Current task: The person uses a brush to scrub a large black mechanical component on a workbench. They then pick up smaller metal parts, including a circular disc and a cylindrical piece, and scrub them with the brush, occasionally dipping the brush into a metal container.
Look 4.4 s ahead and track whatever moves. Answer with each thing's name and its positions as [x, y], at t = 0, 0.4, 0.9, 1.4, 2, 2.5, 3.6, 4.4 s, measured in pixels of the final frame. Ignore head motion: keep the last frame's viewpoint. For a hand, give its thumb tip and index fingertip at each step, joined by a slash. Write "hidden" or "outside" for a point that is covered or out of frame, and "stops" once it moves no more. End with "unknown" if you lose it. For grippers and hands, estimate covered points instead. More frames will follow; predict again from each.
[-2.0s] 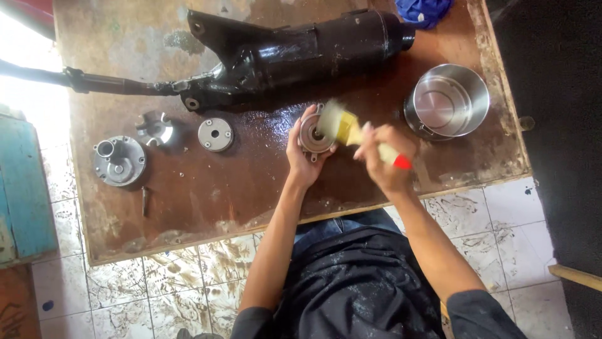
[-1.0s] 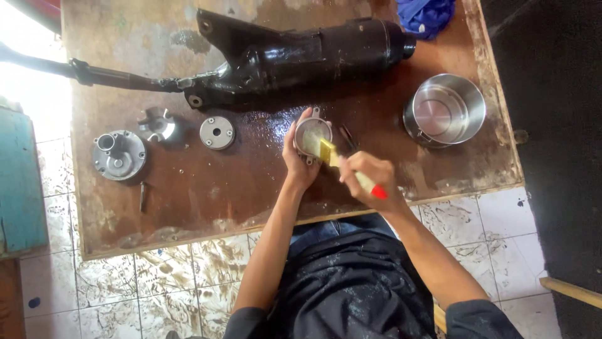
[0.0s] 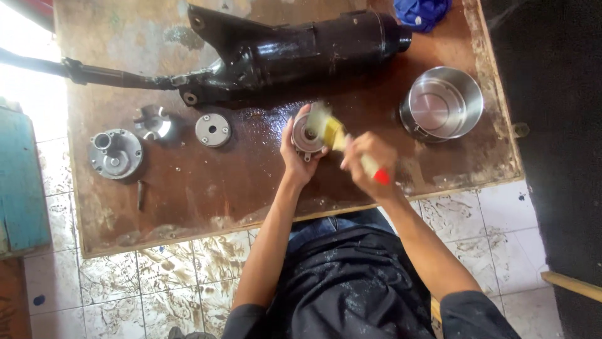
paintbrush with red-tipped handle: [346, 143] [346, 150] [333, 161] [333, 161] [341, 150] [331, 162] [347, 164] [460, 115]
right hand: [348, 144]/[350, 155] [343, 138]/[345, 149] [335, 152]/[340, 162] [339, 151]/[344, 160] [338, 146]/[341, 155] [334, 154]/[338, 163] [353, 154]/[353, 166] [465, 103]/[464, 119]

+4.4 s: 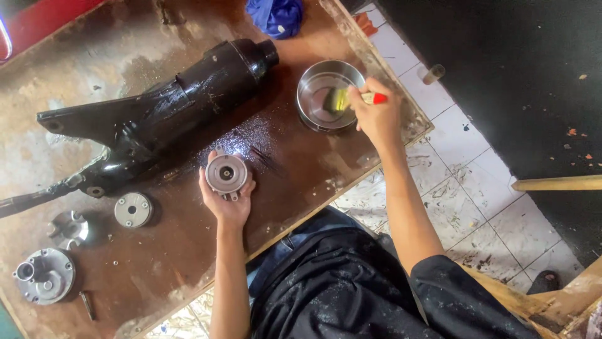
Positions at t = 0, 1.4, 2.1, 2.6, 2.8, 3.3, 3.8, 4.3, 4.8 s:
paintbrush with red-tipped handle: [352, 99] [270, 181] [263, 193] [265, 171] [268, 168] [258, 183] [269, 185] [267, 193] [263, 198]
right hand: [351, 87]/[357, 101] [267, 174]/[271, 179] [262, 178]/[270, 186] [267, 167]/[273, 177] [263, 166]/[269, 174] [251, 177]/[257, 184] [267, 176]/[274, 184] [269, 181]/[275, 190] [264, 185]/[272, 191]

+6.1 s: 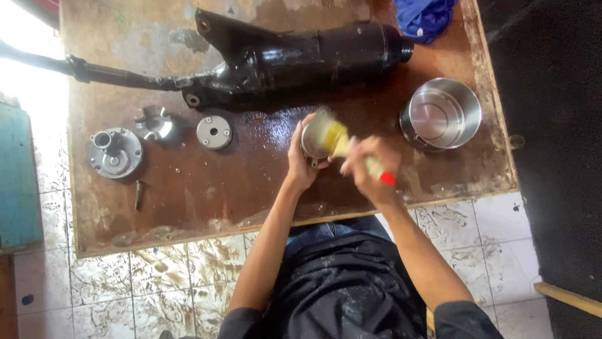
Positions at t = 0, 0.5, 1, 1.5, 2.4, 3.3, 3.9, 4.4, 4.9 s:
paintbrush with red-tipped handle: [349, 150] [360, 138] [351, 163] [339, 170] [354, 162] [365, 146] [355, 141] [357, 140] [347, 162]
left hand: [299, 124]/[319, 115] [297, 124]/[315, 114] [296, 123]/[315, 110] [294, 123]/[310, 106] [290, 126]/[313, 117] [283, 126]/[311, 117] [291, 124]/[311, 118] stops
right hand: [351, 147]/[353, 157] [354, 143]/[356, 151] [349, 156]/[353, 165] [346, 161]/[348, 168] [355, 157]/[358, 165] [361, 147]/[361, 156] [351, 143]/[353, 153] [349, 142]/[351, 154] [349, 153]/[352, 163]

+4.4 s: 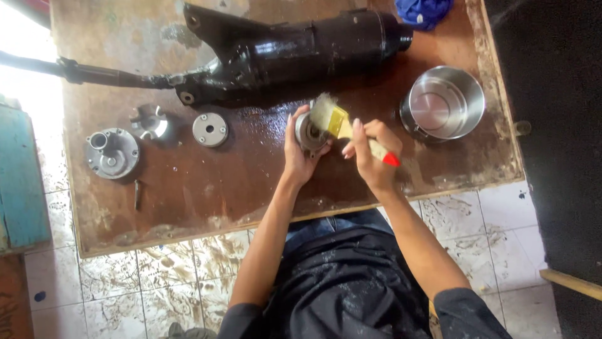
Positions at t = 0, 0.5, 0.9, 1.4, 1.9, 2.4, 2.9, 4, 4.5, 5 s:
paintbrush with red-tipped handle: [354, 135] [344, 157] [354, 138] [346, 156] [336, 163] [355, 141] [353, 145] [466, 114] [300, 161] [281, 169]
round metal housing with mounting ears: [312, 131] [311, 132] [314, 131] [313, 133] [313, 132] [315, 131] [315, 133] [313, 132] [271, 147] [257, 148]
left hand: [289, 119]/[307, 109] [289, 119]/[307, 109] [290, 119]/[310, 106] [288, 119]/[308, 104] [288, 119]/[307, 105] [291, 118]/[311, 104] [288, 119]/[310, 104] [284, 121]/[307, 105] [250, 139]/[265, 120] [230, 141]/[247, 120]
right hand: [345, 137]/[348, 148] [346, 147]/[349, 158] [351, 139]/[352, 151] [342, 152]/[348, 162] [339, 154]/[344, 164] [354, 140]/[355, 150] [348, 143]/[351, 153] [473, 103]/[472, 115] [303, 149]/[310, 156] [282, 155]/[288, 164]

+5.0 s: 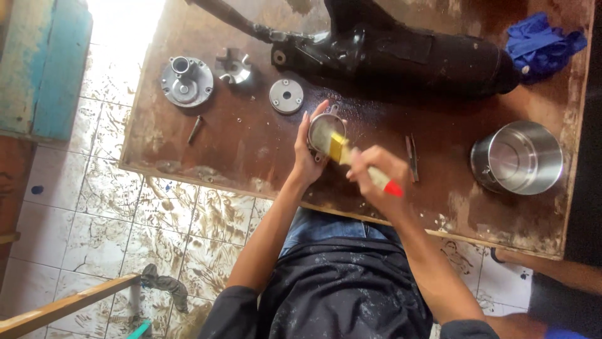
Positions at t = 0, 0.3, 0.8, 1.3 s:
paintbrush with red-tipped handle: [356, 160] [354, 165] [366, 148] [375, 139]

